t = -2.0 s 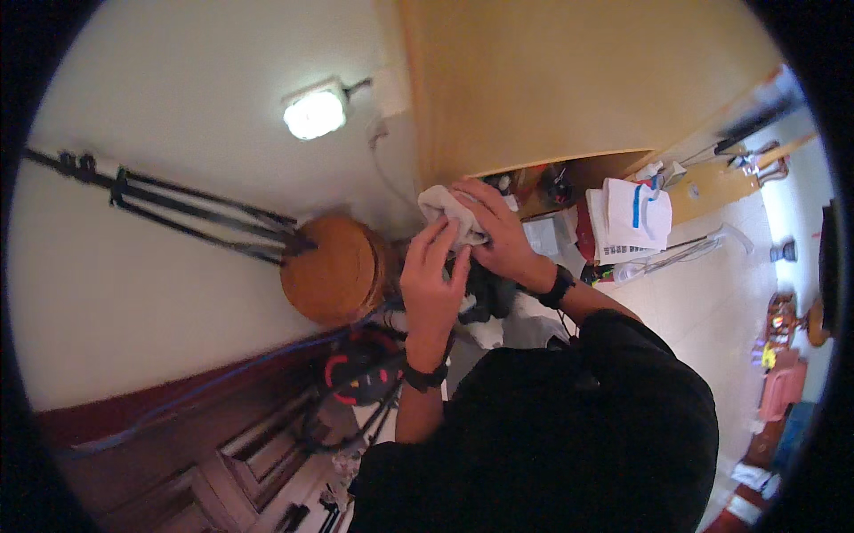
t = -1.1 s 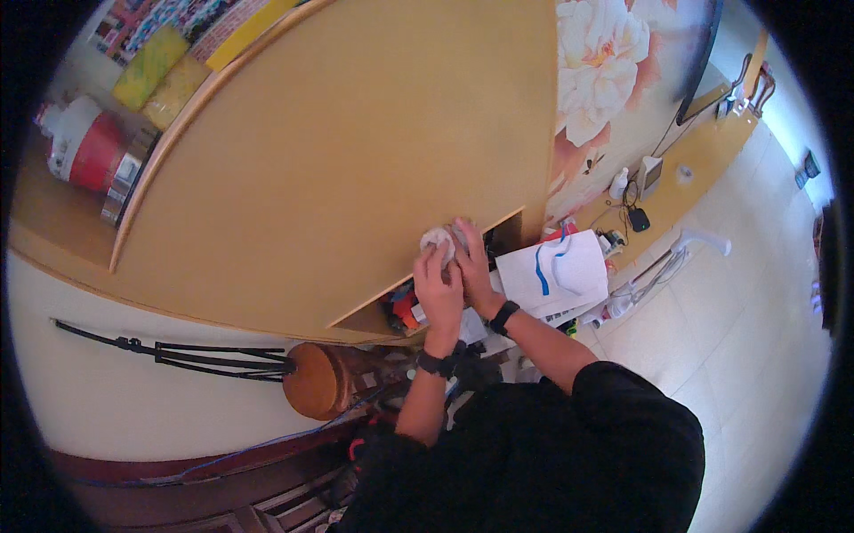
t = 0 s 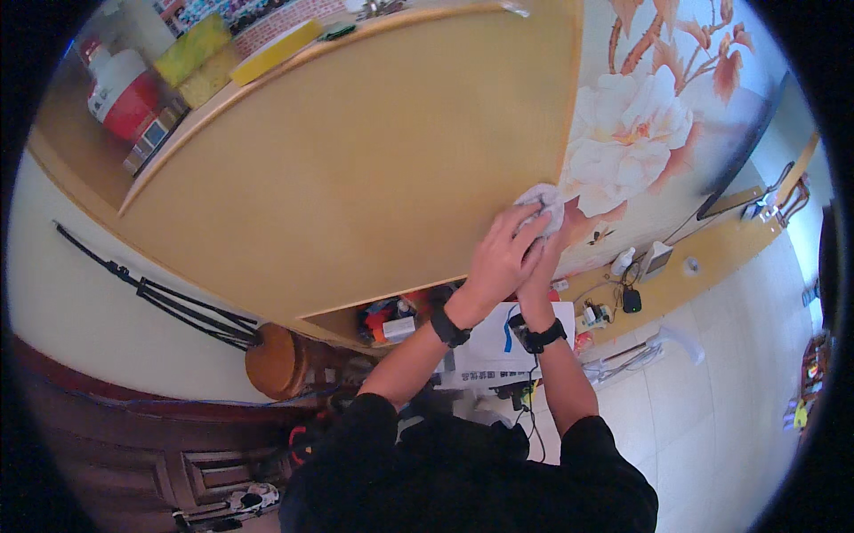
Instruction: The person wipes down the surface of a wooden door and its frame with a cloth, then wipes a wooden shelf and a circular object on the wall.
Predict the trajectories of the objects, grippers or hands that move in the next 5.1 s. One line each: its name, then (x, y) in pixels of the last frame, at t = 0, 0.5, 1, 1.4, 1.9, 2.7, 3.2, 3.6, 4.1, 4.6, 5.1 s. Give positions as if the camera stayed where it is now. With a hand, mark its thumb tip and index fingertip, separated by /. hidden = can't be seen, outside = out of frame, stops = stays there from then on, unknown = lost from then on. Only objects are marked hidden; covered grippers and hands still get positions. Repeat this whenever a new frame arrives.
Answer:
light gray cleaning cloth: (540, 209) (460, 244) (320, 255) (351, 301) (415, 299) (553, 374) (446, 413) (346, 501) outside outside outside
left hand: (541, 244)/(549, 218) (450, 275)/(449, 252) (308, 283)/(288, 266) (337, 316)/(324, 305) (406, 314)/(398, 296) (547, 383)/(539, 364) (450, 428)/(441, 416) (361, 506)/(350, 500) outside outside outside
right hand: (529, 230)/(550, 207) (441, 257)/(476, 232) (315, 280)/(299, 250) (362, 321)/(341, 300) (426, 325)/(414, 293) (557, 387)/(552, 360) (459, 417)/(440, 406) (354, 506)/(336, 504) outside outside outside

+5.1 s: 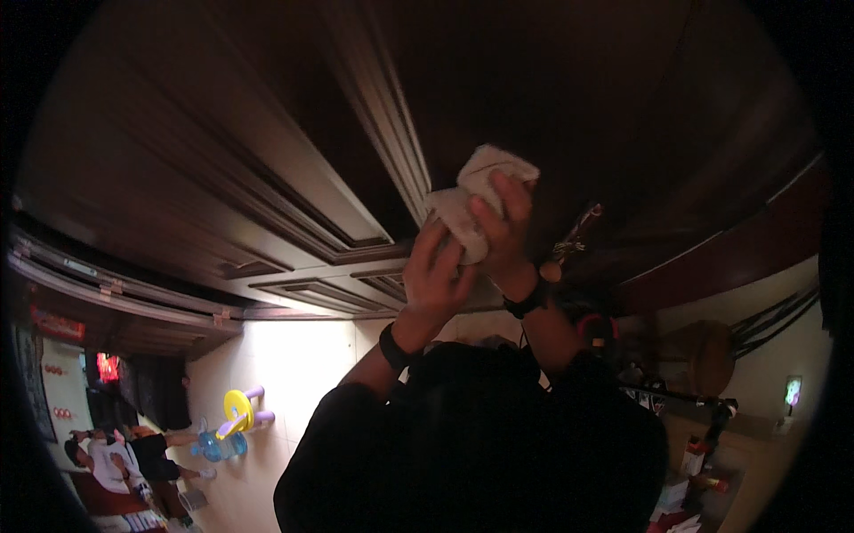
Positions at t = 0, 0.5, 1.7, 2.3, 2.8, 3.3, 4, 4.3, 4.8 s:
light gray cleaning cloth: (478, 200) (494, 236) (443, 173) (497, 236) (442, 212) (426, 263) (311, 222) (351, 249) (295, 243)
left hand: (469, 258)/(464, 226) (469, 282)/(478, 255) (447, 237)/(430, 204) (475, 273)/(490, 245) (425, 263)/(418, 235) (402, 296)/(401, 270) (308, 260)/(287, 242) (338, 279)/(328, 258) (296, 272)/(276, 260)
right hand: (450, 220)/(463, 205) (464, 248)/(494, 230) (435, 203)/(432, 173) (475, 253)/(509, 221) (414, 243)/(430, 204) (410, 288)/(410, 255) (300, 254)/(279, 230) (344, 274)/(327, 250) (292, 270)/(266, 251)

